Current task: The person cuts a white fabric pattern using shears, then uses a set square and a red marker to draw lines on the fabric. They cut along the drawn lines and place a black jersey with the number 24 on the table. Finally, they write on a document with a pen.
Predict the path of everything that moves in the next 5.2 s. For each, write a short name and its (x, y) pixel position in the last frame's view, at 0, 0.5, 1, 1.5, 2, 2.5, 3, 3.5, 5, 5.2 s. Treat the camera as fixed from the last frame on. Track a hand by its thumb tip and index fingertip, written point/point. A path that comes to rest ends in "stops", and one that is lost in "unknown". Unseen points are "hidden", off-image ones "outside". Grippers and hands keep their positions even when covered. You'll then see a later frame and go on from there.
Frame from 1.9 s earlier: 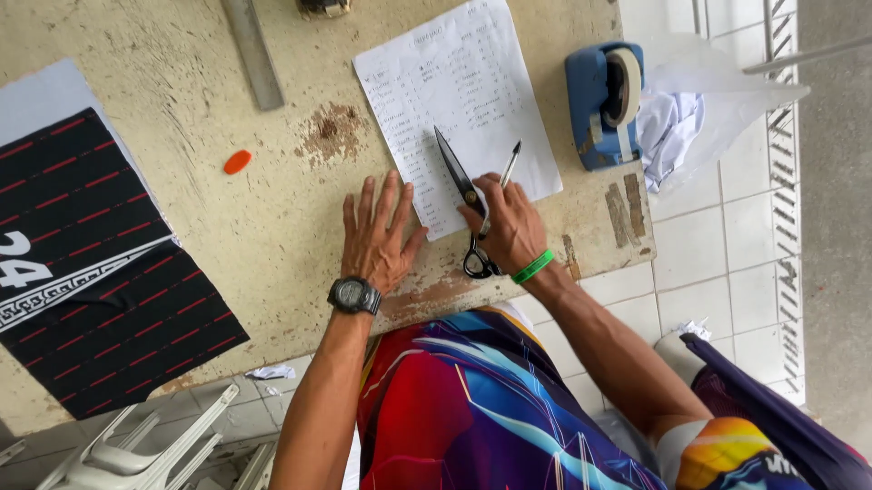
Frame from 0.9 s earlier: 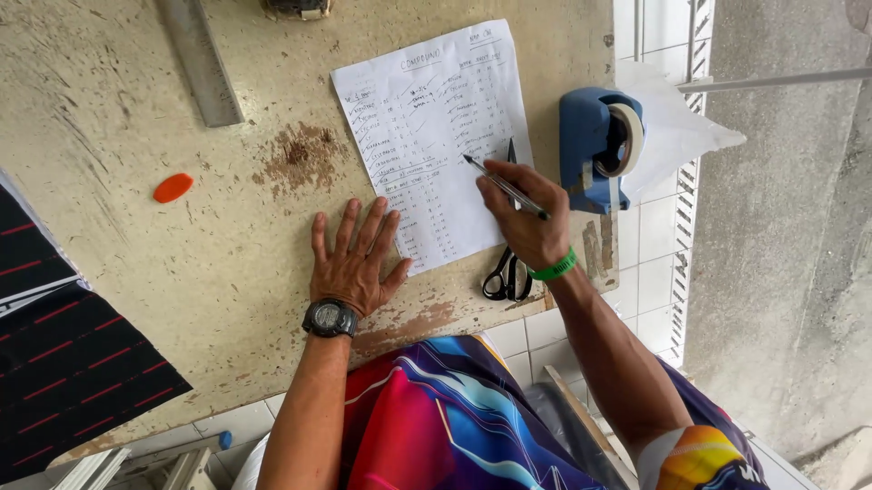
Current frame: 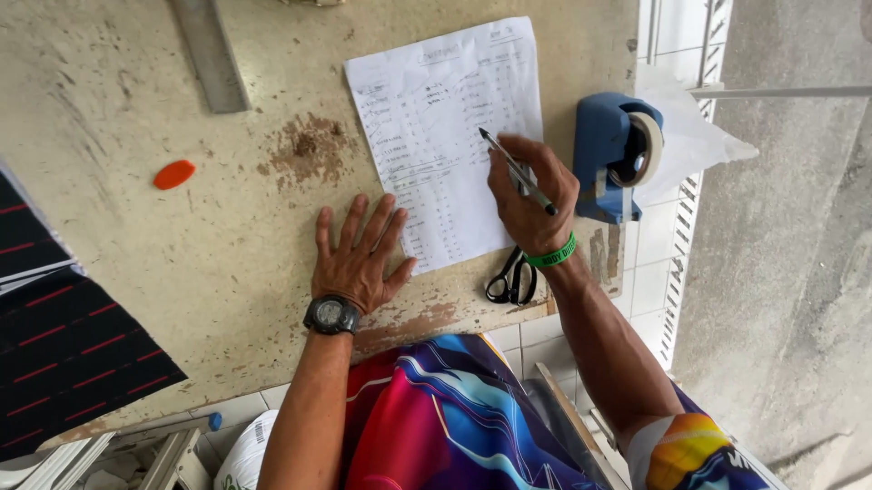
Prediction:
black-handled shears: (518, 256) (518, 256) (518, 256) (518, 256) (518, 256) (518, 256) (518, 256) (531, 224) (555, 231) (555, 231)
ballpoint pen: (518, 171) (481, 156) (486, 143) (493, 125) (515, 180) (509, 204) (487, 222) (523, 213) (516, 227) (495, 191)
right hand: (495, 157)/(495, 148) (457, 147)/(458, 141) (467, 131)/(463, 121) (469, 112)/(466, 104) (497, 178)/(490, 159) (488, 200)/(484, 180) (470, 225)/(462, 204) (499, 215)/(500, 192) (501, 220)/(499, 201) (473, 184)/(475, 170)

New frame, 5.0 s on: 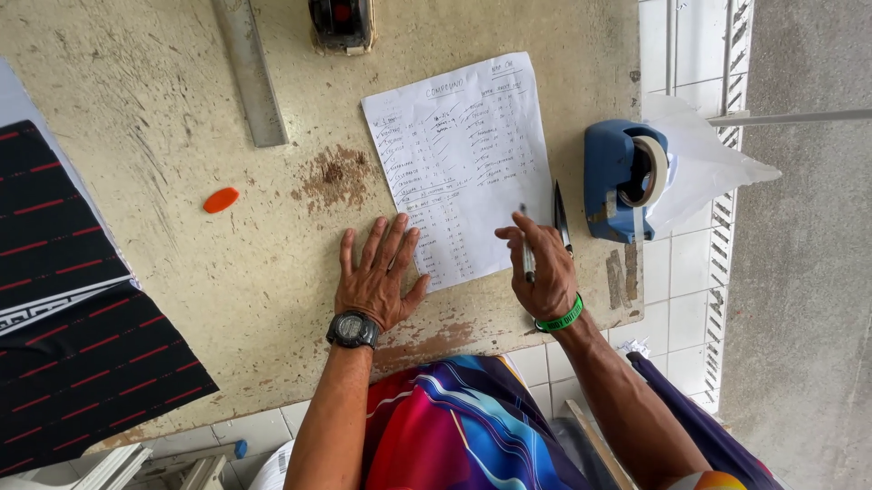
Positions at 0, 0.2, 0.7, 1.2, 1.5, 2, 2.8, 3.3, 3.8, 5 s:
ballpoint pen: (526, 245) (504, 210) (506, 195) (496, 245) (498, 245) (561, 327) (674, 212) (682, 212) (681, 242) (668, 240)
left hand: (426, 275)/(418, 228) (426, 275)/(417, 228) (426, 274)/(417, 228) (428, 274)/(418, 227) (428, 274)/(419, 226) (426, 276)/(416, 228) (445, 267)/(421, 237) (629, 248)/(622, 215) (615, 240)/(624, 217) (640, 225)/(625, 223)
right hand: (512, 239)/(509, 220) (483, 204)/(484, 191) (489, 185)/(487, 176) (471, 252)/(473, 230) (473, 254)/(478, 228) (555, 320)/(543, 304) (640, 210)/(640, 205) (649, 218)/(645, 220) (648, 249)/(643, 249) (629, 244)/(631, 246)

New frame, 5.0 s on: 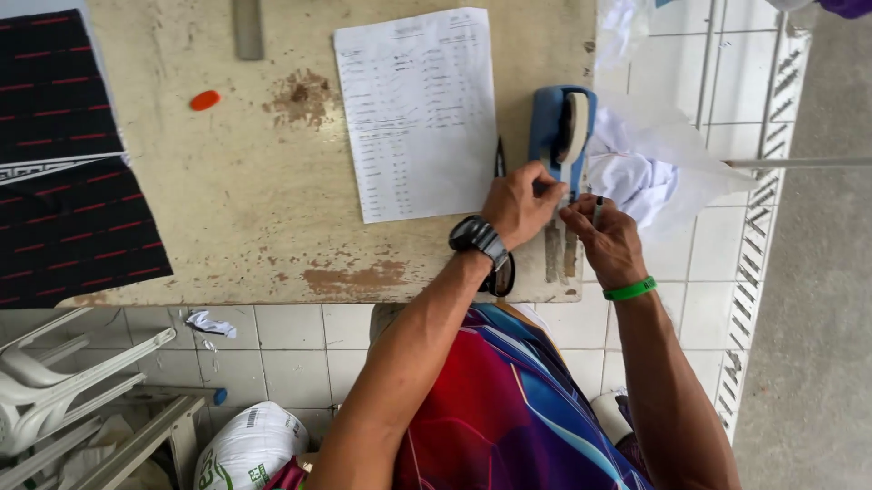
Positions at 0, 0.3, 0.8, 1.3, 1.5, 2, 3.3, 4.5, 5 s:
ballpoint pen: (597, 211) (606, 210) (555, 282) (402, 297) (419, 299) (450, 194) (415, 208) stops
small strip of masking tape: (565, 195) (563, 179) (500, 252) (336, 274) (280, 196) (299, 108) (315, 110) (313, 106) (254, 130)
left hand: (565, 187)/(556, 187) (564, 186)/(550, 192) (492, 258)/(496, 253) (321, 273)/(325, 269) (278, 229)/(278, 208) (351, 170)/(291, 115) (356, 166)/(300, 108) (354, 162)/(298, 109) (290, 168)/(258, 133)
right hand: (556, 207)/(564, 216) (591, 233)/(596, 229) (511, 287)/(510, 247) (378, 270)/(375, 255) (442, 267)/(401, 257) (427, 175)/(427, 176) (403, 198)/(397, 180) stops

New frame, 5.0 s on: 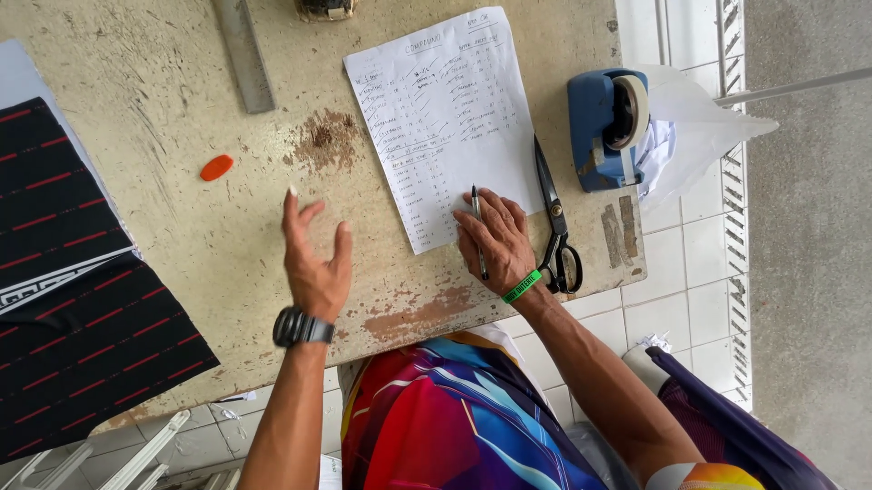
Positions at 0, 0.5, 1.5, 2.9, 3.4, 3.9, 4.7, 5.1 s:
ballpoint pen: (480, 233) (482, 233) (345, 301) outside outside outside outside outside
small strip of masking tape: (292, 191) (247, 271) outside outside outside stops
left hand: (339, 222)/(296, 192) (239, 283)/(246, 286) outside outside outside outside outside outside
right hand: (460, 226)/(454, 213) (463, 227)/(457, 214) (327, 270)/(321, 256) outside outside outside outside outside

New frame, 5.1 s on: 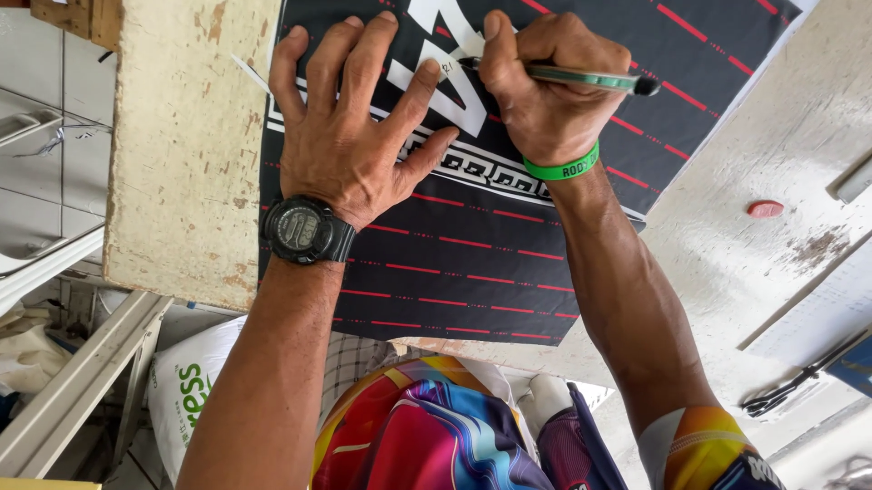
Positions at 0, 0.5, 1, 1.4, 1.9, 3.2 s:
ballpoint pen: (561, 75) (560, 72) (554, 77) (688, 26) (574, 375) (777, 201)
black jersey fabric with number 24 and white reverse: (480, 163) (480, 163) (480, 163) (480, 163) (476, 137) (522, 172)
left hand: (458, 120)/(432, 70) (457, 117)/(428, 70) (455, 116)/(428, 71) (459, 128)/(422, 57) (416, 168)/(373, 74) outside
right hand: (484, 24)/(518, 79) (488, 16)/(516, 73) (487, 20)/(520, 76) outside/(663, 22) (560, 363)/(573, 353) (741, 195)/(753, 181)

